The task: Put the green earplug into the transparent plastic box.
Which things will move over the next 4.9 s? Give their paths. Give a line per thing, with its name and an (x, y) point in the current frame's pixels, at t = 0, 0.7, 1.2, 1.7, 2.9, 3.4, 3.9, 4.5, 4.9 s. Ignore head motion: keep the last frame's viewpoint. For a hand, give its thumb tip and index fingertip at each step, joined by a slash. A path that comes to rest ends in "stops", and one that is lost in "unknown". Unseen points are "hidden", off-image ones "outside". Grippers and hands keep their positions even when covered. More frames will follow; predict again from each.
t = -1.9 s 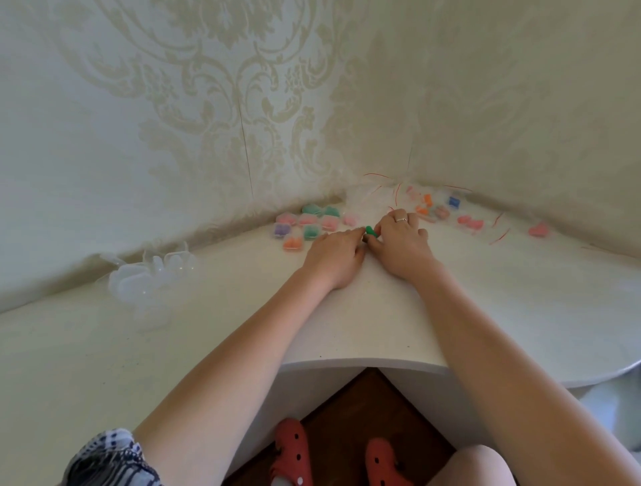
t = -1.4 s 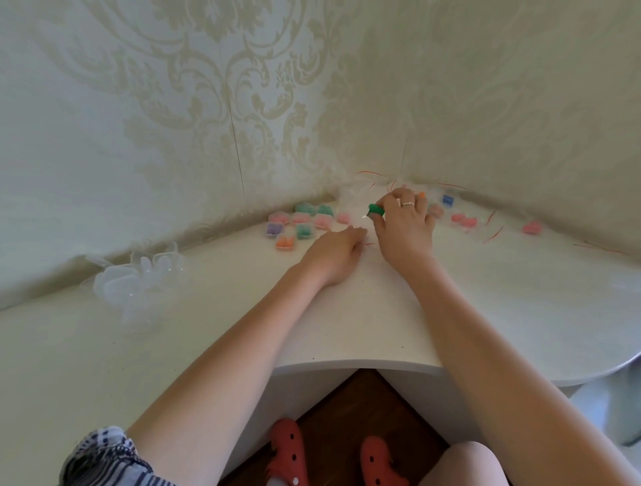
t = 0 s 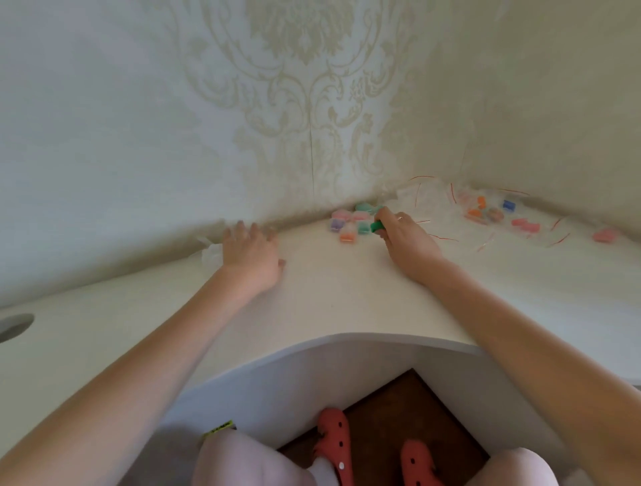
green earplugs: (377, 226) (362, 210) (342, 227) (342, 237) (353, 229) (359, 220) (352, 229) (352, 235) (352, 238)
small transparent plastic box: hidden (305, 216) (329, 243) (331, 251) (342, 224) (338, 225) (343, 227) (346, 227) (347, 231)
left hand: (279, 255)/(268, 225) (322, 214)/(304, 214) (322, 200)/(330, 219) (334, 210)/(331, 226) (346, 223)/(351, 218) (346, 225)/(349, 221) (346, 231)/(355, 223) (350, 224)/(357, 222) (351, 225)/(359, 225)
right hand: (381, 223)/(382, 223) (367, 217)/(360, 215) (346, 227)/(340, 222) (342, 234)/(339, 231) (350, 227)/(344, 224) (353, 220)/(361, 214) (353, 229)/(356, 227) (374, 227)/(355, 203) (359, 247)/(346, 197)

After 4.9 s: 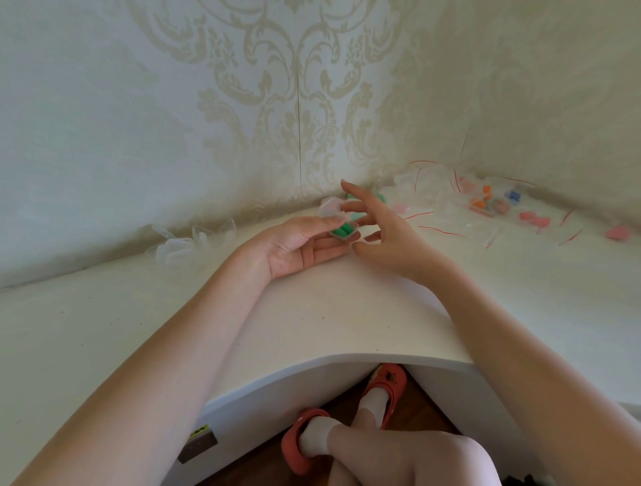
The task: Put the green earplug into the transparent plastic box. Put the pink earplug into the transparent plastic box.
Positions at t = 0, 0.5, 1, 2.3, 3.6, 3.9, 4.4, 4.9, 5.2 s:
green earplugs: (344, 230) (341, 233) (340, 233) (350, 215) (350, 215) hidden hidden hidden hidden
small transparent plastic box: (340, 222) (342, 229) (343, 231) (350, 215) (350, 215) hidden hidden hidden hidden
pink earplugs: (535, 219) (535, 219) (535, 219) (535, 219) (544, 182) (424, 184) (362, 198) hidden hidden
clear zip bag with red strip: (535, 221) (535, 221) (535, 221) (535, 221) (546, 186) (435, 192) (384, 210) (405, 212) (398, 218)
left hand: (347, 218)/(355, 217) (342, 219)/(352, 223) (344, 225)/(351, 223) (335, 221)/(324, 231) (465, 226)/(465, 222) (432, 187)/(436, 193) (365, 195)/(351, 199) (410, 214)/(399, 211) (398, 212)/(393, 218)
right hand: (355, 244)/(341, 183) (347, 241)/(334, 206) (348, 238)/(342, 227) (370, 234)/(362, 222) (562, 205)/(545, 195) (434, 202)/(438, 189) (394, 216)/(392, 222) (403, 216)/(409, 220) (390, 226)/(407, 231)

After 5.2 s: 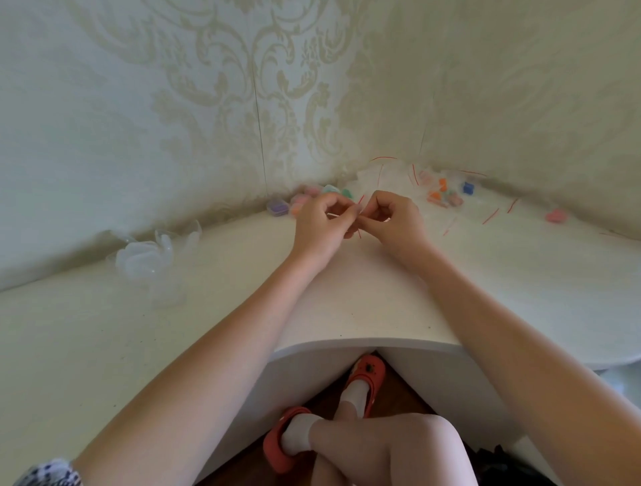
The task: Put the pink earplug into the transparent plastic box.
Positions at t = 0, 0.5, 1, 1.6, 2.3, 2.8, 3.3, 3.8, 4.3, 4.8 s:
pink earplugs: hidden hidden hidden (361, 223) (353, 205) stops
left hand: (358, 205)/(355, 211) (363, 203)/(353, 211) (350, 206)/(352, 211) (345, 209)/(339, 222) (338, 203)/(339, 201) (337, 206)/(338, 203) (341, 204)/(336, 204) (322, 210)/(321, 203) (345, 203)/(343, 204) (327, 205)/(338, 204)
right hand: (351, 219)/(367, 222) (352, 223)/(366, 224) (357, 210)/(366, 220) (370, 216)/(360, 212) (373, 217)/(354, 200) (360, 206)/(348, 214) (353, 208)/(346, 216) (364, 223)/(353, 216) (353, 209)/(354, 211) (349, 209)/(351, 208)

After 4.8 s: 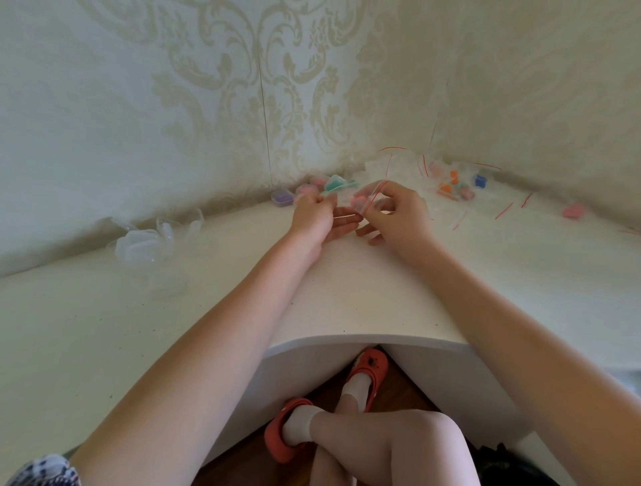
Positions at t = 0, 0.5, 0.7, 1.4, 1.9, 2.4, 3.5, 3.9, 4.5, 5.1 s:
pink earplugs: (360, 201) (363, 201) (364, 208) (387, 179) (377, 191) (413, 174) (383, 203) (355, 201) (328, 231) (332, 219)
small transparent plastic box: hidden hidden hidden hidden hidden hidden hidden (277, 175) (302, 192) (322, 206)
clear zip bag with red strip: (353, 200) (348, 200) (348, 201) (334, 195) (345, 190) (390, 192) hidden hidden hidden hidden
left hand: (333, 196)/(344, 196) (331, 193)/(341, 193) (333, 195)/(343, 194) (305, 194)/(312, 195) (330, 197)/(331, 181) (379, 211)/(407, 182) unknown
right hand: (356, 200)/(358, 199) (361, 204)/(362, 196) (358, 214)/(361, 203) (394, 176)/(389, 182) (379, 188)/(380, 192) (417, 177)/(413, 176) (387, 208)/(384, 201) (360, 203)/(355, 202) (338, 227)/(333, 226) (340, 217)/(332, 214)

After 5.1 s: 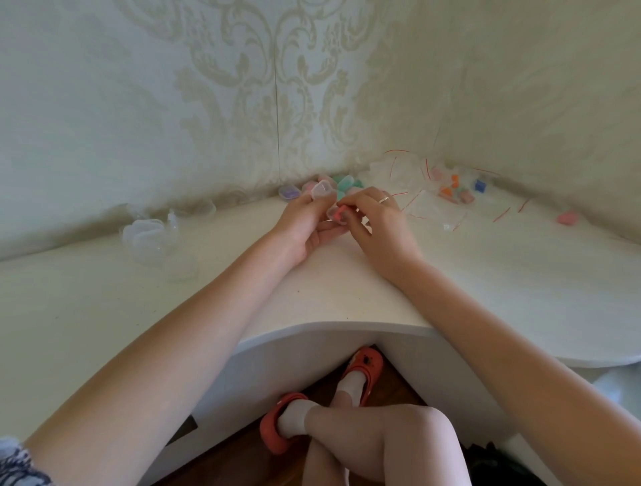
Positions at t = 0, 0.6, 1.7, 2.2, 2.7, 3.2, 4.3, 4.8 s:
pink earplugs: (339, 214) (341, 213) (349, 213) (352, 215) (346, 214) (354, 211) hidden (331, 206)
small transparent plastic box: (329, 202) (330, 200) (348, 204) (349, 205) (347, 211) (355, 208) hidden (331, 206)
clear zip bag with red strip: (495, 213) (495, 213) (495, 213) (495, 213) (495, 213) (495, 213) (495, 213) (474, 203)
left hand: (338, 194)/(344, 192) (340, 202)/(343, 196) (359, 218)/(364, 207) (360, 219)/(365, 208) (336, 194)/(361, 207) (358, 204)/(353, 195) (369, 217)/(373, 210) (461, 201)/(459, 200)
right hand: (346, 213)/(339, 210) (344, 216)/(342, 212) (355, 211)/(357, 211) (378, 220)/(356, 177) (348, 223)/(349, 204) (350, 215)/(354, 196) (423, 202)/(400, 191) (489, 205)/(482, 210)

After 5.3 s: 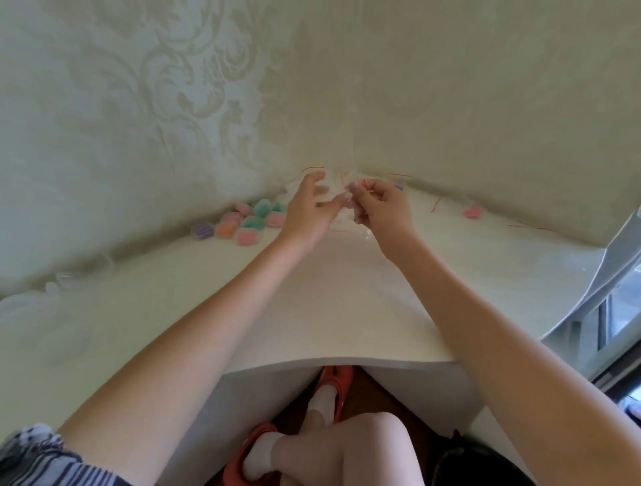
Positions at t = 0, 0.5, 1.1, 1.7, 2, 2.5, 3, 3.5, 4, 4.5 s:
clear zip bag with red strip: (353, 208) (271, 222) (266, 230) (272, 228) (265, 231) (275, 236) (271, 234) (274, 227) (271, 228) (278, 222)
left hand: (345, 194)/(325, 175) (219, 210)/(209, 206) (261, 218)/(256, 227) (267, 223)/(263, 233) (260, 216)/(263, 231) (267, 228)/(257, 243) (260, 226)/(250, 241) (273, 213)/(263, 241) (261, 227)/(249, 244) (277, 225)/(265, 247)
right hand: (350, 187)/(349, 192) (276, 222)/(282, 225) (275, 230)/(274, 230) (275, 220)/(280, 221) (269, 224)/(276, 230) (283, 216)/(288, 221) (287, 220)/(285, 215) (277, 219)/(288, 226) (295, 220)/(291, 214) (297, 231)/(283, 223)

